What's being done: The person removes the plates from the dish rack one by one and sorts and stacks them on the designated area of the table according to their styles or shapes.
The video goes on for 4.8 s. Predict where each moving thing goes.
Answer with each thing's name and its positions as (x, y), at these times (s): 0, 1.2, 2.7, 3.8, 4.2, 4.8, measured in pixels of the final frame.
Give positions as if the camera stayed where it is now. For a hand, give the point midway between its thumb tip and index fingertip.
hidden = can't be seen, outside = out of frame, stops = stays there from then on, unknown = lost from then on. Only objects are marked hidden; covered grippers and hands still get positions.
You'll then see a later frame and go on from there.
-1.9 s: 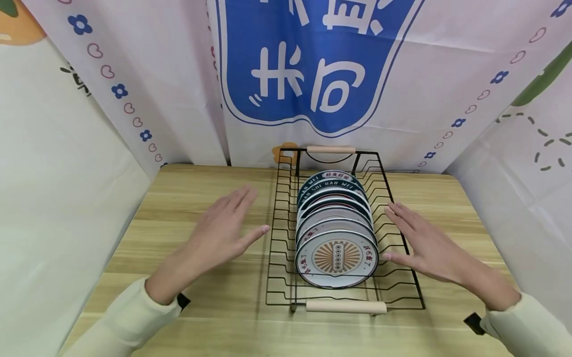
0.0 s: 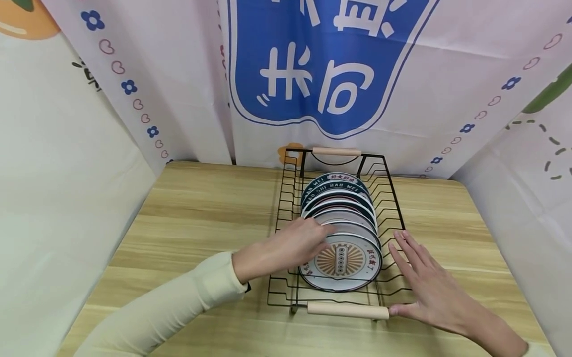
white plate with orange sunburst: (341, 261) (338, 250) (257, 158) (248, 184) (251, 188) (254, 192)
left hand: (324, 242) (308, 236) (220, 161) (220, 188) (225, 192) (228, 196)

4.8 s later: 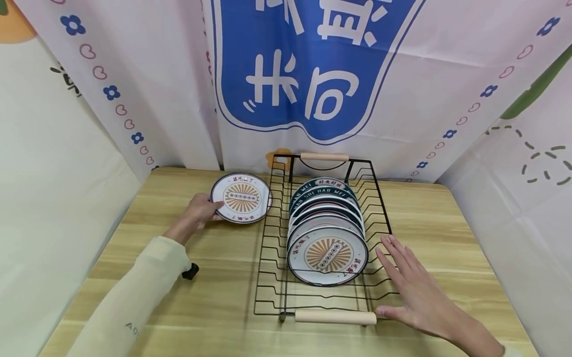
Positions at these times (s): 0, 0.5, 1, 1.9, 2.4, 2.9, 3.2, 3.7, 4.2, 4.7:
left hand: (215, 203) (213, 206) (213, 210) (217, 183) (264, 193) (300, 224) (310, 235) (312, 238) stops

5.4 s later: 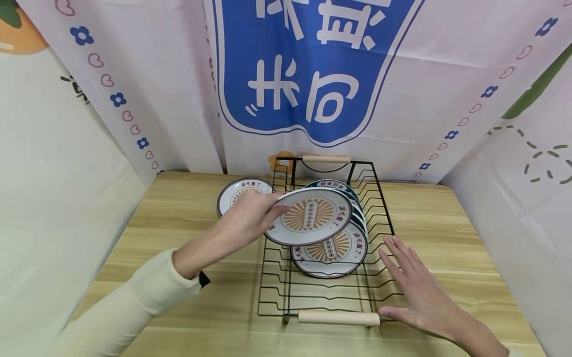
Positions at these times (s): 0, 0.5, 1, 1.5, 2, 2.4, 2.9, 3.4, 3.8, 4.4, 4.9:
white plate with orange sunburst: (307, 216) (269, 183) (223, 174) (208, 184) (222, 193) (231, 197) (238, 200) (245, 201) stops
left hand: (284, 206) (236, 185) (195, 178) (181, 188) (197, 195) (208, 199) (212, 204) (216, 209) (218, 209) (218, 198) (252, 185)

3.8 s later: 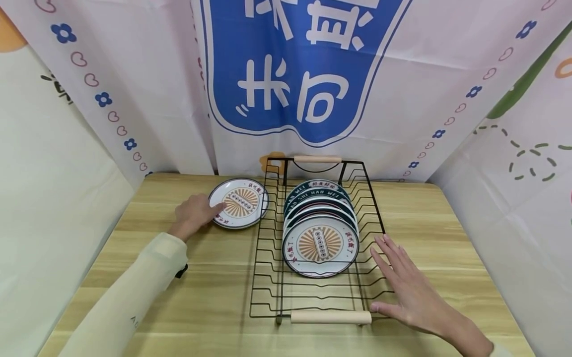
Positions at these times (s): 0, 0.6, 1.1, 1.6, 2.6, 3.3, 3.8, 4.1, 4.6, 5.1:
white plate with orange sunburst: (320, 245) (320, 245) (320, 245) (320, 245) (320, 244) (321, 244) (320, 240) (318, 231) (296, 196) (246, 163)
left hand: (209, 211) (208, 199) (243, 185) (281, 208) (304, 225) (300, 231) (296, 229) (288, 223) (261, 190) (211, 169)

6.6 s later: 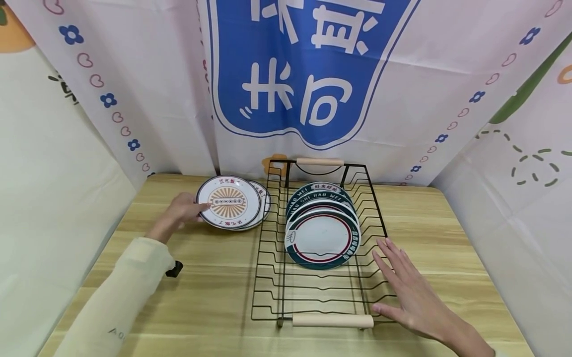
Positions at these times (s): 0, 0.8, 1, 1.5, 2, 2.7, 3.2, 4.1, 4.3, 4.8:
left hand: (201, 209) (205, 212) (206, 212) (209, 212) (204, 205) (245, 185) (297, 212) (310, 220) (306, 225) (302, 226)

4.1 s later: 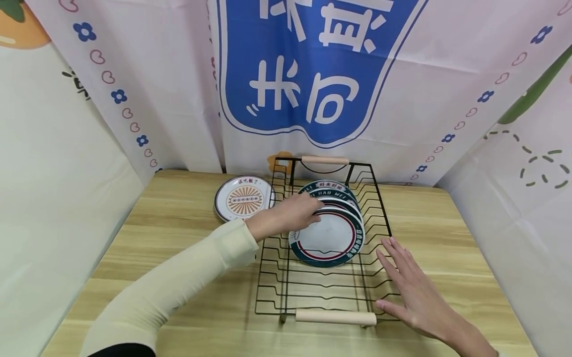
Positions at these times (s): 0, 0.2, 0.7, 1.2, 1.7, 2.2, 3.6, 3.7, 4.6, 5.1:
green-rimmed white plate with red ring: (326, 235) (326, 235) (328, 233) (322, 207) (280, 172) (209, 149) (172, 195) (172, 196) (176, 200) (177, 200)
left hand: (315, 218) (311, 223) (307, 223) (295, 201) (250, 172) (179, 156) (148, 206) (146, 206) (155, 219) (144, 217)

